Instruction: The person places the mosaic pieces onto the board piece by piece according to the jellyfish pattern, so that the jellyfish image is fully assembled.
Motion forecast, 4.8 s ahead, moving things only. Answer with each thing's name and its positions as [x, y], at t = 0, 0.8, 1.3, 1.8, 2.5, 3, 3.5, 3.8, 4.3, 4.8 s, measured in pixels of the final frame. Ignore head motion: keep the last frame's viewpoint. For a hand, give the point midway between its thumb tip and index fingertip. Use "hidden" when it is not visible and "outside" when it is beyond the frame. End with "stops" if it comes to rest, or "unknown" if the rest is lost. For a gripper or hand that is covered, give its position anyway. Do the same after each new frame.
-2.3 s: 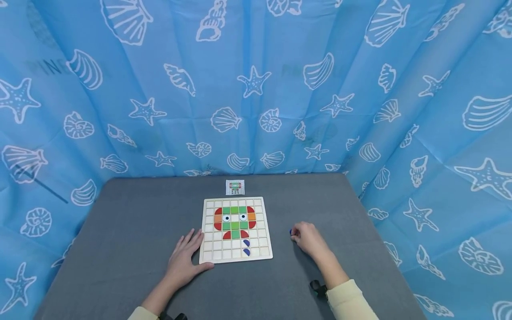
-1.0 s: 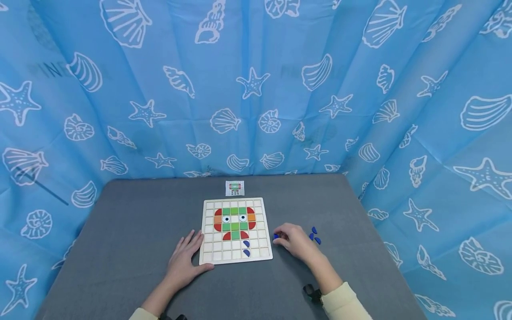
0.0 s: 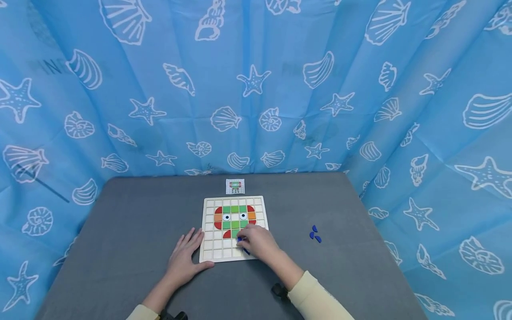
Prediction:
blue semicircle mosaic piece: [318, 238] [318, 238] [318, 238] [317, 239] [317, 240] [315, 243] [294, 237] [278, 236] [254, 242] [239, 252]
right hand: [242, 241] [241, 242] [265, 235] [306, 235] [320, 244] [318, 245] [296, 238] [282, 235] [253, 244] [241, 255]

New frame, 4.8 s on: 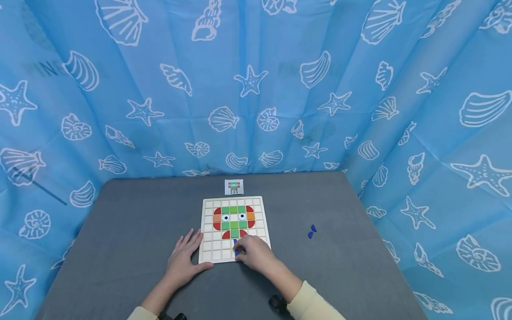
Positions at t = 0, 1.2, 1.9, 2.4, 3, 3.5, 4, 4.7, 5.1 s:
blue semicircle mosaic piece: [310, 235] [310, 235] [311, 234] [311, 233] [312, 235] [312, 234] [297, 229] [261, 233] [237, 239]
right hand: [239, 255] [250, 244] [307, 231] [315, 235] [315, 237] [316, 237] [300, 230] [263, 234] [239, 240]

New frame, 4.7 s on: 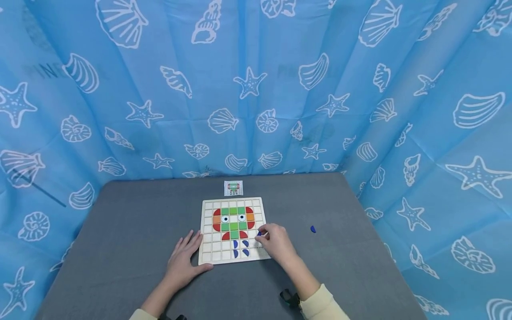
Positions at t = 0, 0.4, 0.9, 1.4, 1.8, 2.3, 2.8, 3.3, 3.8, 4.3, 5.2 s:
blue semicircle mosaic piece: [260, 234] [237, 239] [227, 242] stops
blue semicircle mosaic piece: [313, 229] [313, 229] [313, 229] [313, 229] [313, 229] [313, 229] [312, 231] [310, 233] [309, 234] [305, 235] [278, 231]
right hand: [262, 235] [238, 241] [228, 246] [231, 244] [250, 235] [288, 228] [316, 225] [316, 232] [312, 235] [309, 237] [281, 232]

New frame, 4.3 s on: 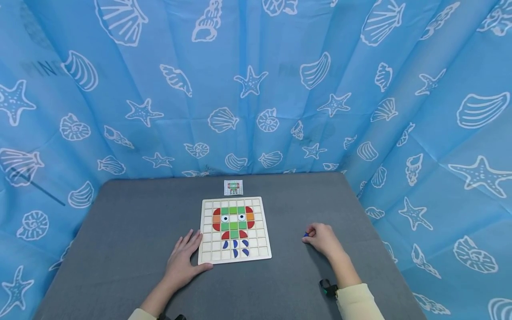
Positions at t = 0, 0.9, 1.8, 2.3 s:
blue semicircle mosaic piece: [306, 235] [279, 231] [230, 250] [226, 253]
right hand: [310, 237] [282, 232] [231, 253] [228, 255]

